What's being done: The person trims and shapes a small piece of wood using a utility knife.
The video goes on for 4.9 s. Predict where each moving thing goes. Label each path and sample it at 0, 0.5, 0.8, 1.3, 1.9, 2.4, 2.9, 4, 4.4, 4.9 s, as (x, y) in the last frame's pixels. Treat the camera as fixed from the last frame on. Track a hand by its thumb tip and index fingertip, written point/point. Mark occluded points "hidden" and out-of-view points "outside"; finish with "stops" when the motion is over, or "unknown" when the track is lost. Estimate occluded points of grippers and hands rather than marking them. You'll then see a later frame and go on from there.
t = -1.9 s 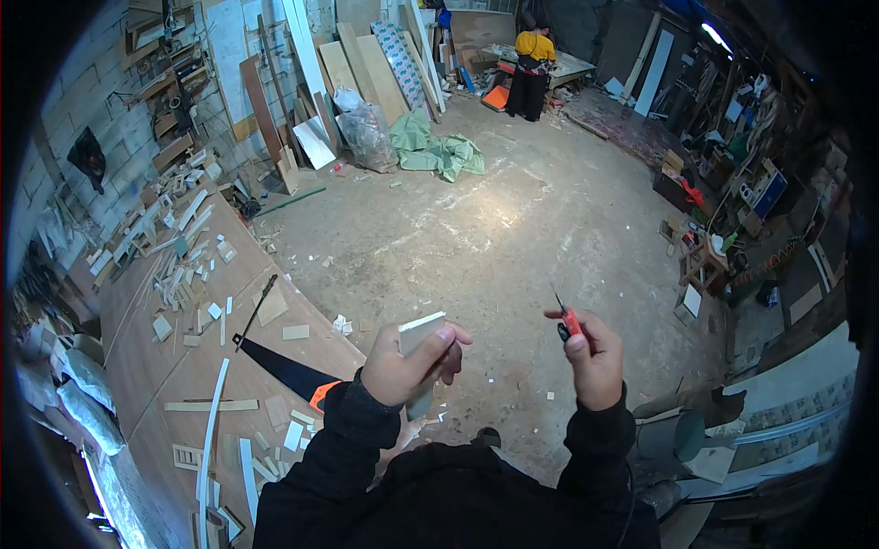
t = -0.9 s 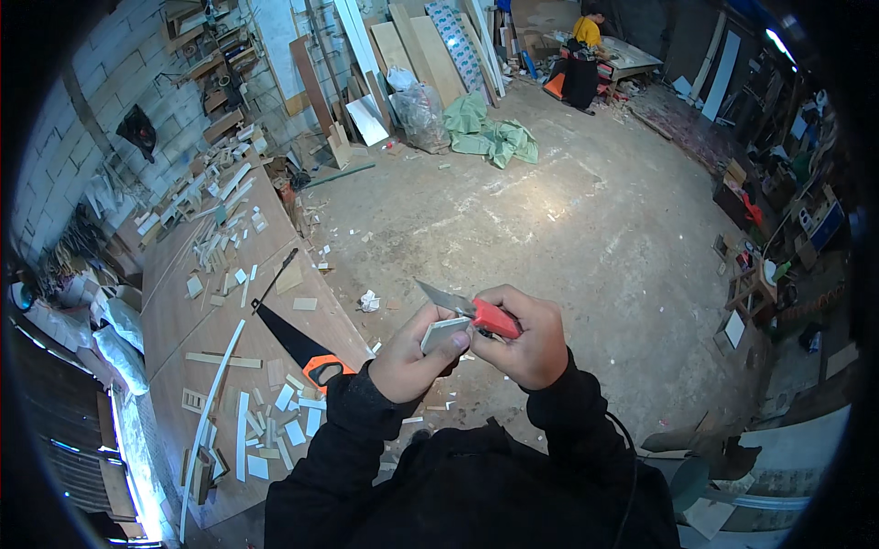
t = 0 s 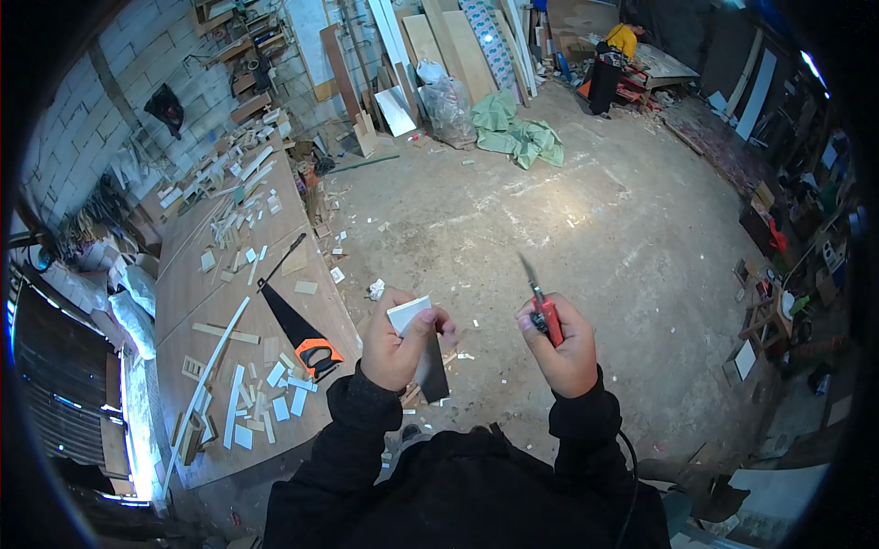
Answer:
red utility knife: (545, 309) (467, 344) (458, 347) (470, 337) (470, 342) (464, 325) (591, 284) (436, 363) (429, 341) (312, 338)
thin pale wood strip: (423, 350) (415, 349) (410, 355) (413, 355) (422, 355) (420, 340) (400, 355) (414, 375) (383, 363) (323, 354)
left hand: (437, 314)/(422, 313) (429, 324)/(429, 323) (426, 327)/(422, 334) (435, 326)/(425, 338) (439, 327)/(426, 341) (434, 325)/(426, 332) (416, 325)/(418, 344) (424, 345)/(437, 313) (355, 318)/(381, 320) (320, 331)/(327, 298)
right hand: (522, 324)/(526, 311) (467, 368)/(477, 330) (459, 369)/(469, 333) (472, 362)/(484, 324) (473, 365)/(487, 329) (464, 345)/(480, 313) (589, 294)/(587, 279) (442, 387)/(459, 350) (420, 366)/(445, 337) (313, 361)/(335, 329)

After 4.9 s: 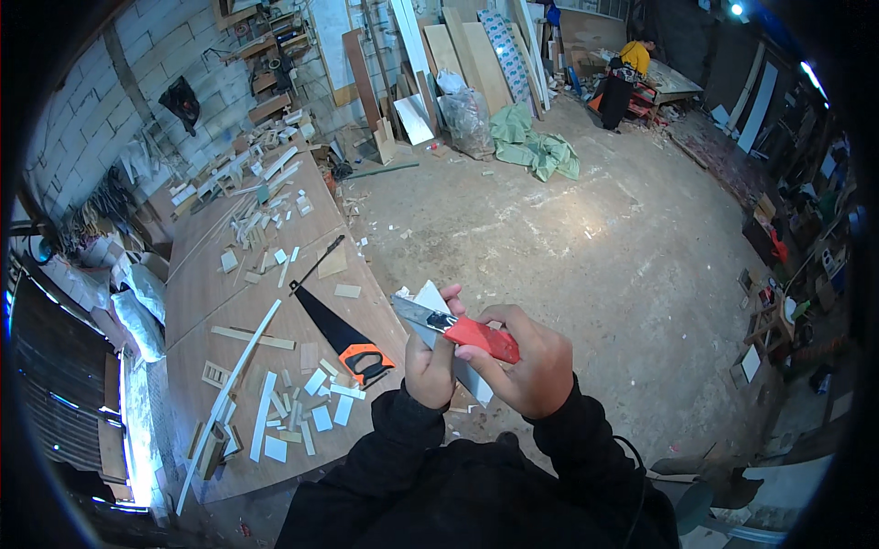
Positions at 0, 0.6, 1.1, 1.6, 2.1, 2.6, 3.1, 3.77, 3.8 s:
red utility knife: (460, 331) (385, 330) (482, 324) (398, 351) (404, 332) (460, 339) (412, 347) (397, 369) (399, 369)
thin pale wood strip: (450, 350) (387, 353) (379, 344) (377, 333) (366, 323) (362, 325) (373, 328) (361, 335) (362, 336)
left hand: (451, 325)/(451, 292) (383, 329)/(394, 295) (382, 322)/(404, 306) (395, 311)/(400, 302) (380, 302)/(382, 296) (378, 308)/(396, 320) (391, 319)/(402, 323) (381, 314)/(377, 309) (380, 315)/(376, 310)
right hand: (462, 355)/(486, 320) (377, 347)/(407, 324) (468, 335)/(492, 322) (392, 372)/(417, 349) (397, 349)/(421, 330) (445, 351)/(467, 335) (397, 362)/(425, 344) (389, 387)/(414, 368) (390, 388)/(415, 368)

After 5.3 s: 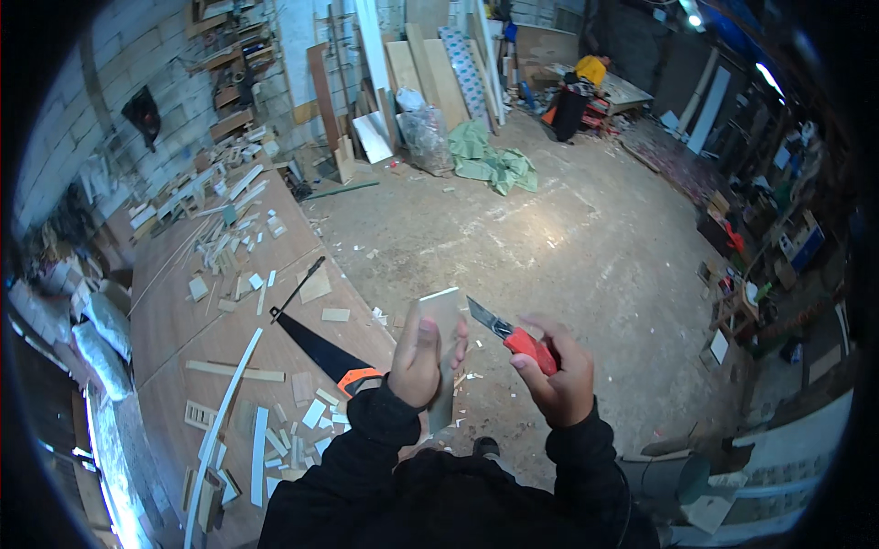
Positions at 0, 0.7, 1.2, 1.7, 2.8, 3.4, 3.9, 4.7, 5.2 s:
red utility knife: (518, 340) (512, 332) (571, 264) (574, 309) (564, 313) (503, 378) (450, 417) (508, 390) (460, 380)
thin pale wood strip: (441, 360) (503, 354) (545, 339) (562, 331) (455, 411) (398, 463) (378, 469) (434, 437) (426, 435)
left hand: (424, 317)/(452, 313) (455, 347)/(474, 294) (496, 352)/(507, 295) (521, 331)/(538, 292) (424, 360)/(430, 359) (305, 483)/(320, 465) (290, 491)/(303, 469) (391, 459)/(376, 446) (451, 431)/(438, 408)
right hand: (507, 360)/(524, 331) (514, 351)/(536, 318) (572, 279)/(587, 268) (578, 329)/(592, 298) (569, 321)/(567, 318) (507, 407)/(503, 393) (451, 449)/(446, 433) (499, 416)/(499, 401) (461, 399)/(462, 386)

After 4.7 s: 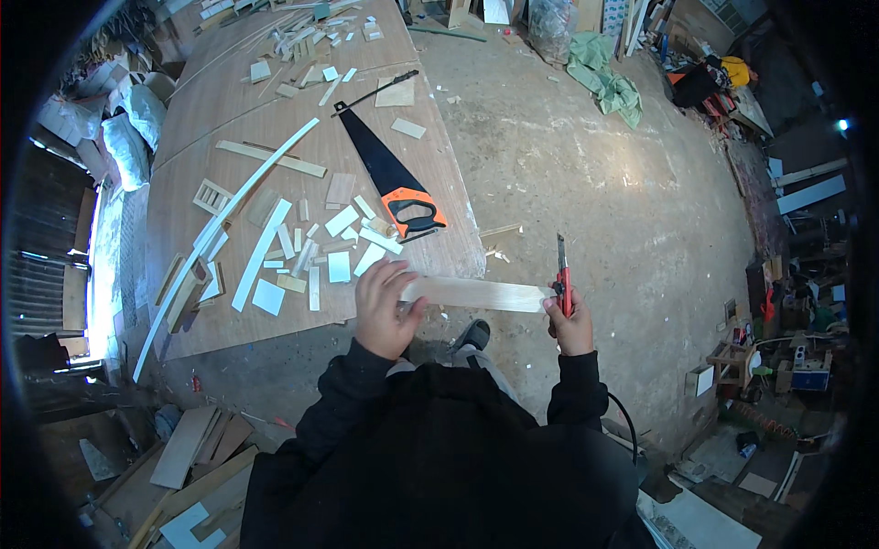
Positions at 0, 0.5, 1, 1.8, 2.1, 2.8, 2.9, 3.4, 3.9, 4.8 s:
red utility knife: (564, 280) (508, 249) (513, 263) (502, 277) (496, 275) stops
thin pale wood strip: (474, 292) (451, 289) (444, 285) (439, 279) stops
left hand: (421, 297)/(411, 274) (479, 296)/(479, 265) (471, 275)/(474, 253) (479, 279)/(477, 260) stops
right hand: (543, 303)/(548, 288) (501, 268)/(506, 256) (505, 274)/(511, 268) (508, 294)/(505, 267) (502, 293)/(499, 268) stops

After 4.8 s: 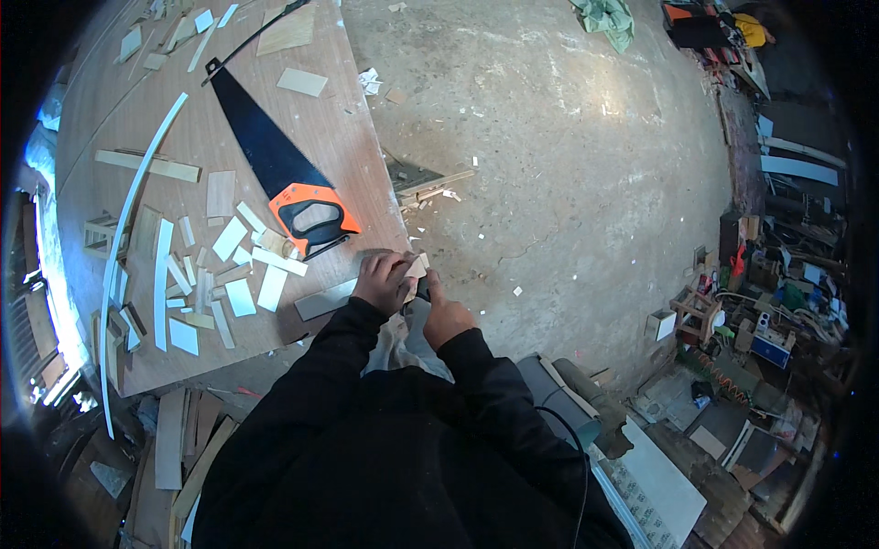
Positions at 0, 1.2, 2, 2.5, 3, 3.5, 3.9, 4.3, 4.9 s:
red utility knife: (431, 285) (426, 284) (428, 284) (426, 285) (428, 286) (429, 290) (431, 294) (431, 299) (449, 334)
right hand: (434, 311)/(434, 270) (426, 311)/(429, 267) (430, 311)/(430, 270) (430, 310)/(429, 270) (432, 313)/(432, 271) (433, 316)/(431, 276) (434, 320)/(432, 278) (435, 323)/(432, 283) (452, 351)/(451, 313)

